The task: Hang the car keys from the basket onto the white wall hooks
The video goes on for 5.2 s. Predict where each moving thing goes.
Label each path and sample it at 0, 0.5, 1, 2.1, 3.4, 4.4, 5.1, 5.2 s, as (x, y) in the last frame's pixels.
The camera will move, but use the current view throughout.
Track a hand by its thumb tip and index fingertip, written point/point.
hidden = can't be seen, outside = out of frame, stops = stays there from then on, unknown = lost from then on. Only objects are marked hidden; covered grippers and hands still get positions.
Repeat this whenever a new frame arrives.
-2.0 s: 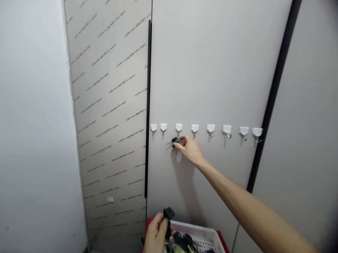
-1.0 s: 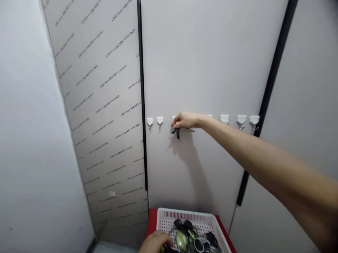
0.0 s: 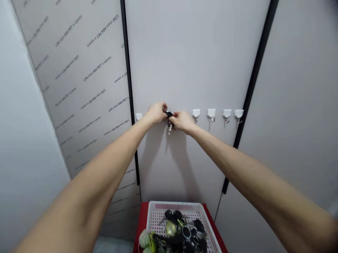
small bunch of black keys: (170, 119) (181, 191) hidden hidden (231, 147) (238, 132) stops
left hand: (165, 115)/(166, 109) (172, 169)/(175, 165) (180, 141)/(186, 159) (187, 225)/(191, 222) (234, 151)/(234, 147) (214, 160)/(216, 155) (174, 217)/(179, 216) (173, 215)/(177, 217)
right hand: (171, 119)/(170, 120) (186, 192)/(186, 194) (206, 139)/(204, 158) (204, 231)/(198, 221) (241, 146)/(239, 145) (248, 138)/(243, 136) (185, 225)/(181, 219) (186, 226)/(181, 220)

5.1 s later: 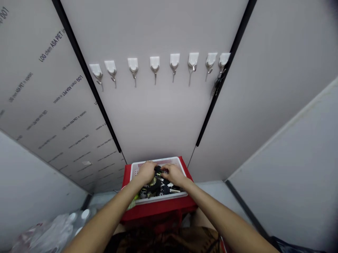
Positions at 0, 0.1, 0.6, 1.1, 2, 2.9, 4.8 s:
bunch of black-headed keys: (158, 171) (158, 171) (161, 166) (189, 117) (206, 85) stops
left hand: (154, 171)/(158, 169) (153, 170)/(156, 170) (163, 160)/(163, 157) (193, 120)/(193, 113) (205, 90)/(199, 88) (155, 178)/(160, 173) unknown
right hand: (163, 174)/(160, 171) (163, 175)/(160, 172) (165, 163)/(161, 161) (196, 112)/(192, 114) (221, 74)/(215, 70) (168, 172)/(167, 175) (174, 166)/(176, 169)

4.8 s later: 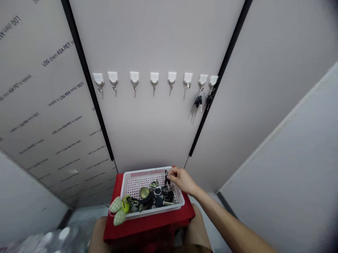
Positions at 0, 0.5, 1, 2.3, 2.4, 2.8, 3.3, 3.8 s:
large bunch of black and silver keys: (167, 179) (170, 170) (171, 159) (187, 99) stops
keys with gold charm and large rings: (145, 192) (145, 192) (145, 192) (145, 192) (145, 192) (150, 188) (153, 176) (156, 161)
right hand: (168, 176)/(170, 179) (171, 168)/(170, 172) (171, 157)/(171, 160) (196, 99)/(192, 95) (179, 141)/(175, 139) (158, 191)/(155, 186) (161, 181)/(152, 174) (164, 154)/(161, 157)

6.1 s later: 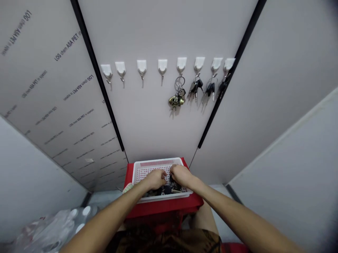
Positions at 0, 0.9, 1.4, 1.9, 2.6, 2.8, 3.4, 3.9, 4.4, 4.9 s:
black keys on a ring: hidden (161, 100) (163, 93) stops
black keys with silver clip: hidden hidden hidden hidden (163, 172) (163, 164) (159, 158) (157, 158) (145, 103) (142, 99)
left hand: (166, 183)/(167, 176) (161, 92)/(156, 95) (160, 91)/(156, 92) (164, 181)/(165, 177) (162, 181)/(162, 175) (163, 173)/(165, 168) (160, 152)/(162, 156) (156, 148)/(159, 150) (141, 96)/(144, 89) (140, 101)/(141, 94)
right hand: (174, 174)/(172, 176) (164, 85)/(164, 82) (169, 81)/(164, 77) (176, 190)/(172, 185) (171, 168)/(169, 171) (172, 162)/(170, 164) (164, 163)/(159, 160) (163, 150)/(160, 149) (144, 93)/(141, 97) (145, 97)/(141, 96)

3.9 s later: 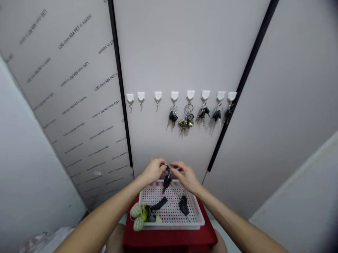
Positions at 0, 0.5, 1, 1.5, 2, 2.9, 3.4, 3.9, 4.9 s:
black keys with silver clip: (167, 178) (160, 126) (157, 123) (154, 127) stops
keys with black oval fob: (184, 206) (184, 206) (184, 206) (184, 206) (172, 186) (141, 113) (140, 116) stops
strap keychain with green charms: (143, 214) (143, 214) (143, 214) (143, 214) (143, 214) (143, 214) (143, 214) (143, 212) (132, 154)
left hand: (166, 167)/(168, 170) (157, 120)/(159, 115) (155, 124)/(156, 118) (174, 199)/(177, 197) (173, 192)/(174, 183) (140, 109)/(141, 110) (138, 125)/(139, 127) (144, 215)/(146, 204) (138, 128)/(141, 130)
right hand: (173, 170)/(169, 169) (159, 118)/(156, 121) (159, 121)/(156, 119) (185, 205)/(184, 202) (175, 183)/(175, 188) (141, 103)/(141, 107) (145, 116)/(143, 115) (158, 214)/(153, 207) (137, 114)/(139, 107)

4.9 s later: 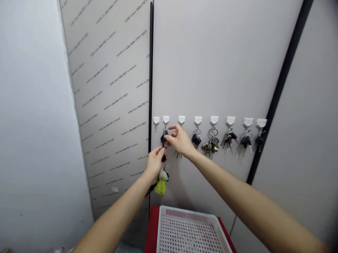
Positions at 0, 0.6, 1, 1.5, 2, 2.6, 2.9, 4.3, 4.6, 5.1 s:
keys with gold charm and large rings: (211, 144) (211, 144) (211, 144) (211, 144) (211, 144) (211, 144) (211, 144) (211, 142) (219, 133) (209, 162)
black keys on a ring: (196, 139) (196, 139) (196, 139) (196, 139) (196, 139) (196, 139) (196, 139) (196, 138) (196, 122) (205, 139)
black keys with silver clip: (178, 154) (178, 154) (178, 154) (178, 154) (178, 154) (181, 124) hidden hidden hidden hidden
strap keychain with green charms: (162, 176) (154, 161) (158, 154) (158, 154) (158, 154) (152, 157) (162, 170) (180, 226) stops
left hand: (166, 149)/(167, 151) (157, 142)/(158, 145) (163, 154)/(157, 144) (212, 146)/(191, 119) (160, 146)/(153, 141) (153, 128)/(155, 131) (158, 138)/(160, 143) (204, 144)/(198, 139) (201, 123)/(202, 126) (211, 139)/(212, 143)
right hand: (166, 137)/(167, 130) (156, 132)/(155, 127) (182, 165)/(180, 153) (215, 147)/(232, 123) (186, 148)/(186, 138) (182, 118)/(178, 120) (162, 135)/(165, 134) (214, 143)/(216, 136) (226, 125)/(220, 124) (218, 146)/(211, 150)

